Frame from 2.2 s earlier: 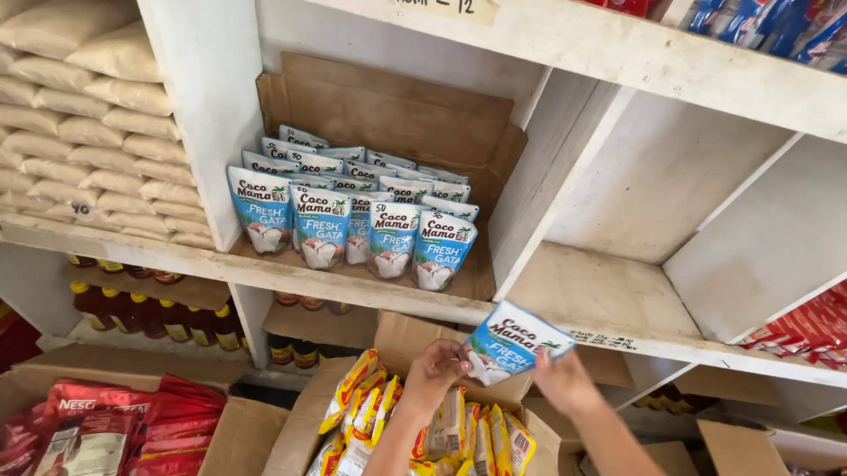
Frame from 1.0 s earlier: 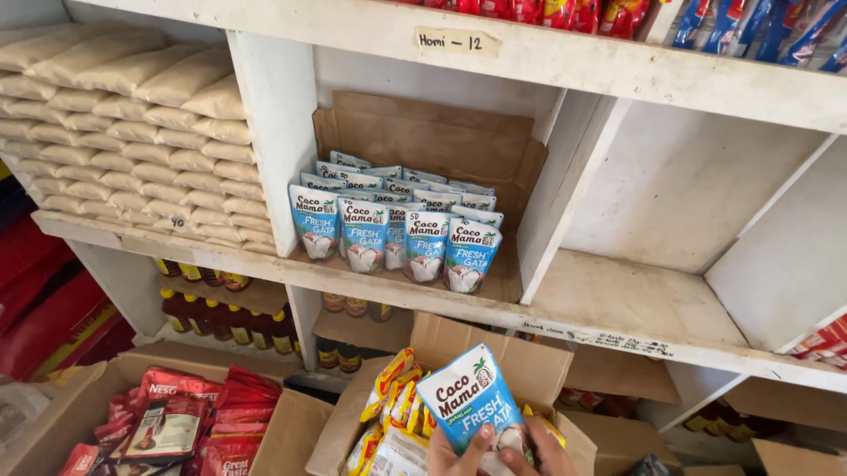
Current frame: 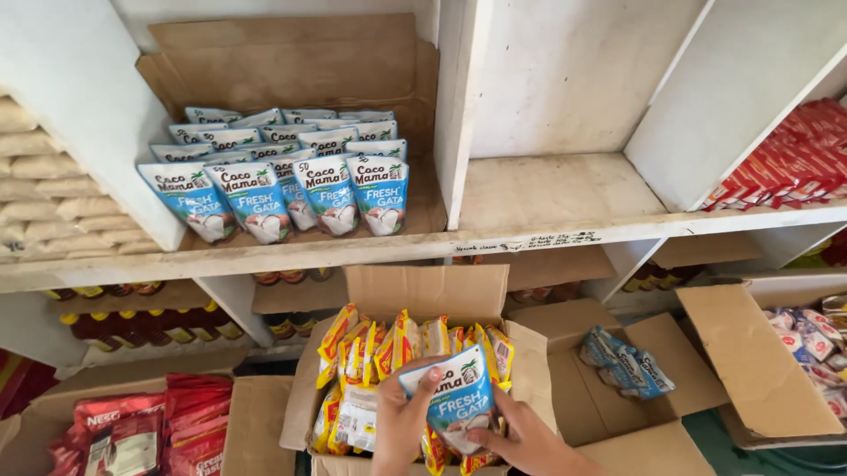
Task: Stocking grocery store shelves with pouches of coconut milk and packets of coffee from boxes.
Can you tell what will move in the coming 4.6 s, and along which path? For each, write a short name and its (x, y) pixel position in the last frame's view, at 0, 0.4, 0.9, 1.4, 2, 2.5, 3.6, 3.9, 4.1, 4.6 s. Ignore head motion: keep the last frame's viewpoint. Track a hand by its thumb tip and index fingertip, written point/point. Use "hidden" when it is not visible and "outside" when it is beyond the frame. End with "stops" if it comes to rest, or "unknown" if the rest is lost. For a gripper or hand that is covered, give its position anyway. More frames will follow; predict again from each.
blue and white Coco Mama coconut milk pouch: (454, 399) (471, 306) (438, 177) (432, 139) (420, 142) (416, 146) stops
left hand: (437, 371)/(444, 362) (450, 273)/(453, 267) (417, 140)/(431, 131) (419, 101)/(431, 95) (410, 108)/(417, 107) (403, 116)/(409, 117) (406, 119)/(404, 112) (400, 119)/(403, 112) stops
right hand: (470, 435)/(469, 393) (474, 343)/(488, 318) (450, 233)/(437, 203) (429, 197)/(426, 157) (416, 179)/(412, 163) (407, 194)/(415, 171) (409, 203)/(420, 173) stops

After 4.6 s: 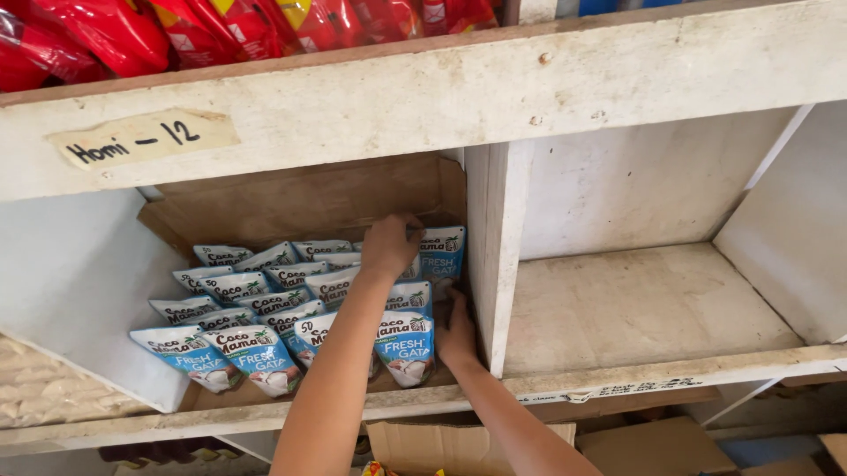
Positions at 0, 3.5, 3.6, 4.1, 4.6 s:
blue and white Coco Mama coconut milk pouch: (441, 258) hidden hidden (450, 282) (450, 282)
left hand: (420, 234)/(420, 228) outside outside outside outside
right hand: (437, 315)/(452, 287) outside outside outside outside

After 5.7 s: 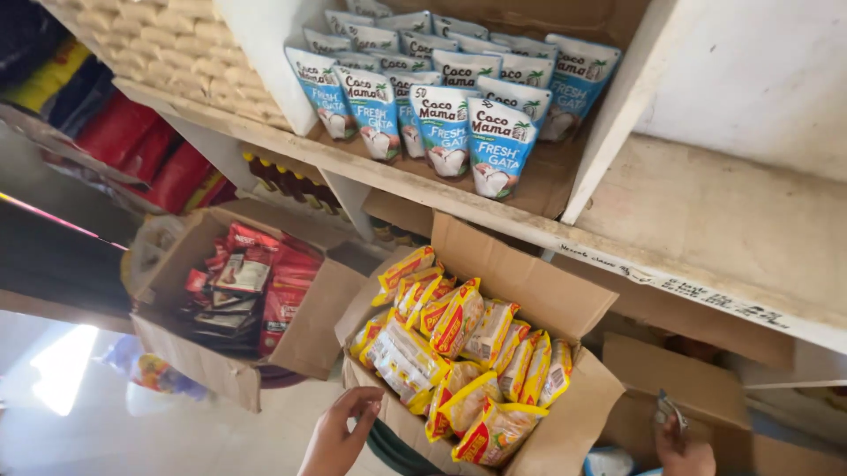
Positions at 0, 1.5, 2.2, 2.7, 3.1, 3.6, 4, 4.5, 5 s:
blue and white Coco Mama coconut milk pouch: (670, 414) (336, 465) (363, 470) outside (369, 457) (338, 448) outside (400, 459) (418, 404)
left hand: (375, 404)/(378, 391) (387, 396)/(404, 386) (426, 435)/(428, 412) (424, 432)/(426, 410) (418, 430)/(419, 395) (403, 394)/(404, 378) (377, 378)/(380, 352) (457, 391)/(456, 375) (477, 339)/(466, 330)
right hand: (693, 432)/(681, 418) (409, 475)/(428, 409) (432, 475)/(447, 426) outside/(448, 421) outside/(459, 421) outside/(426, 430) outside/(436, 443) (471, 434)/(474, 413) (462, 412)/(478, 380)

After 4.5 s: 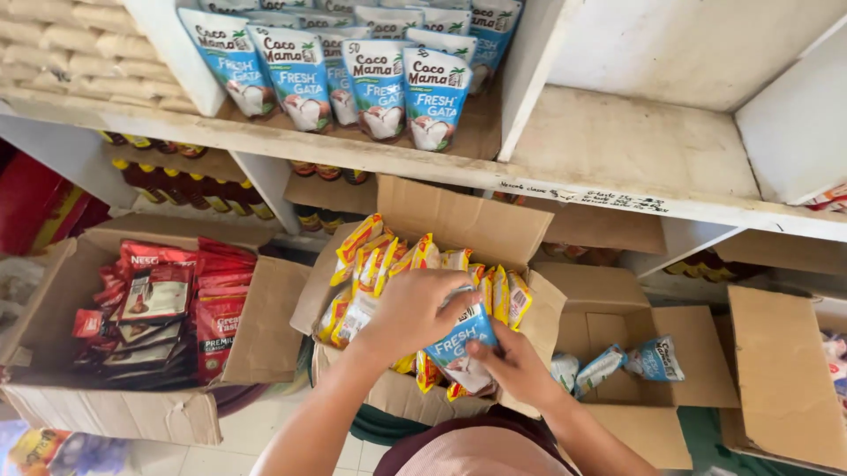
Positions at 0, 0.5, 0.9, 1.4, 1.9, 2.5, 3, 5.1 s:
blue and white Coco Mama coconut milk pouch: (462, 344) (461, 302) (489, 226) (509, 125) (505, 75) (494, 66) (487, 67) (495, 56)
left hand: (477, 295)/(468, 287) (486, 248)/(471, 246) (482, 180)/(485, 173) (505, 62)/(514, 64) (509, 9)/(520, 6) (482, 19)/(495, 15) (469, 21)/(472, 25) unknown
right hand: (472, 350)/(467, 335) (461, 334)/(467, 306) (475, 267)/(490, 251) (482, 184)/(485, 163) (481, 144)/(490, 111) (464, 139)/(484, 97) (458, 140)/(479, 100) (439, 142)/(469, 120)

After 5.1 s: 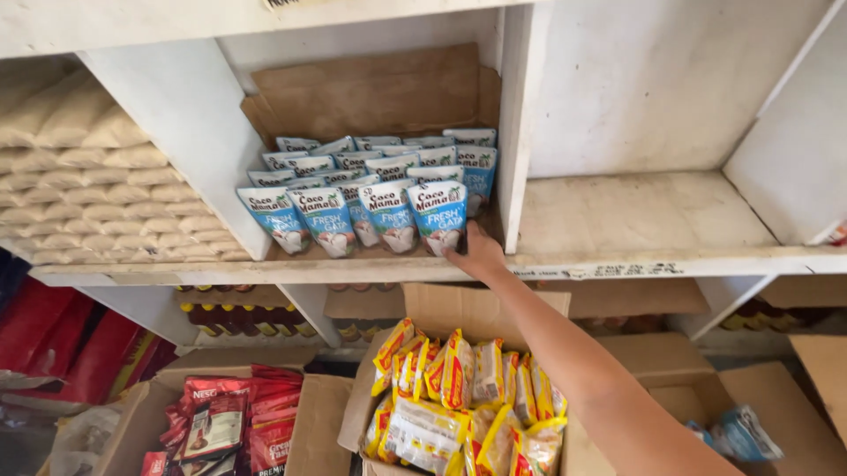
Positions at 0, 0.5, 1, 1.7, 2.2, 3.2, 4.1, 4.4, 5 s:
blue and white Coco Mama coconut milk pouch: (744, 435) (744, 435) (744, 435) (755, 410) (706, 431) (539, 425) (523, 437) (525, 403) (517, 292)
right hand: (446, 253)/(468, 227) (506, 337)/(522, 313) (740, 469)/(742, 461) (770, 419)/(761, 407) (745, 430)/(733, 402) outside/(545, 455) outside/(525, 455) (530, 463)/(535, 419) (520, 341)/(545, 317)

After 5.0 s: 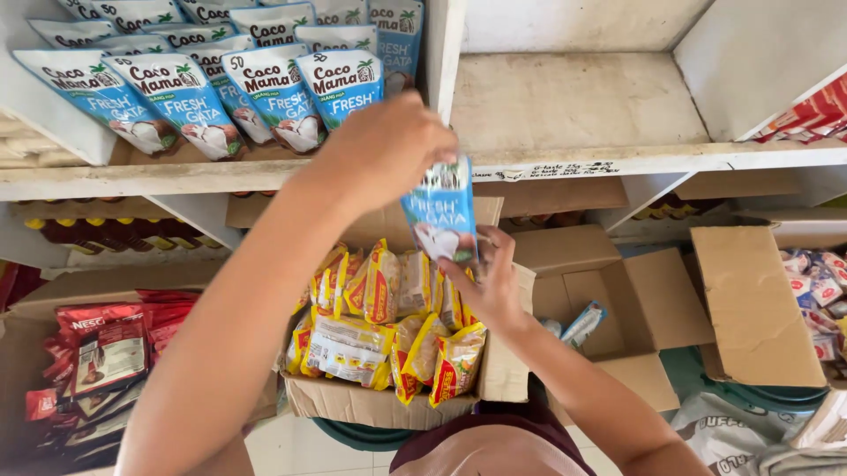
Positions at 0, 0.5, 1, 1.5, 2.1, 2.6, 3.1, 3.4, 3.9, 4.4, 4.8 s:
blue and white Coco Mama coconut milk pouch: (441, 209) (425, 95) (412, 83) (403, 68) (402, 78) (403, 74) (404, 72) (403, 70) (406, 70) stops
left hand: (441, 161)/(439, 166) (430, 47)/(436, 45) (414, 37)/(420, 31) (407, 23)/(407, 16) (389, 23)/(387, 22) (389, 19)/(393, 16) (379, 44)/(380, 31) (384, 43)/(379, 26) (391, 46)/(380, 8) (376, 200)/(367, 190) (330, 366)/(331, 357)
right hand: (444, 262)/(473, 235) (423, 172)/(421, 148) (422, 164)/(413, 131) (406, 161)/(414, 106) (397, 164)/(401, 125) (392, 172)/(393, 127) (392, 170)/(397, 124) (389, 173)/(397, 120) (394, 170)/(393, 128) (390, 165)/(389, 127) (448, 207)/(457, 176)

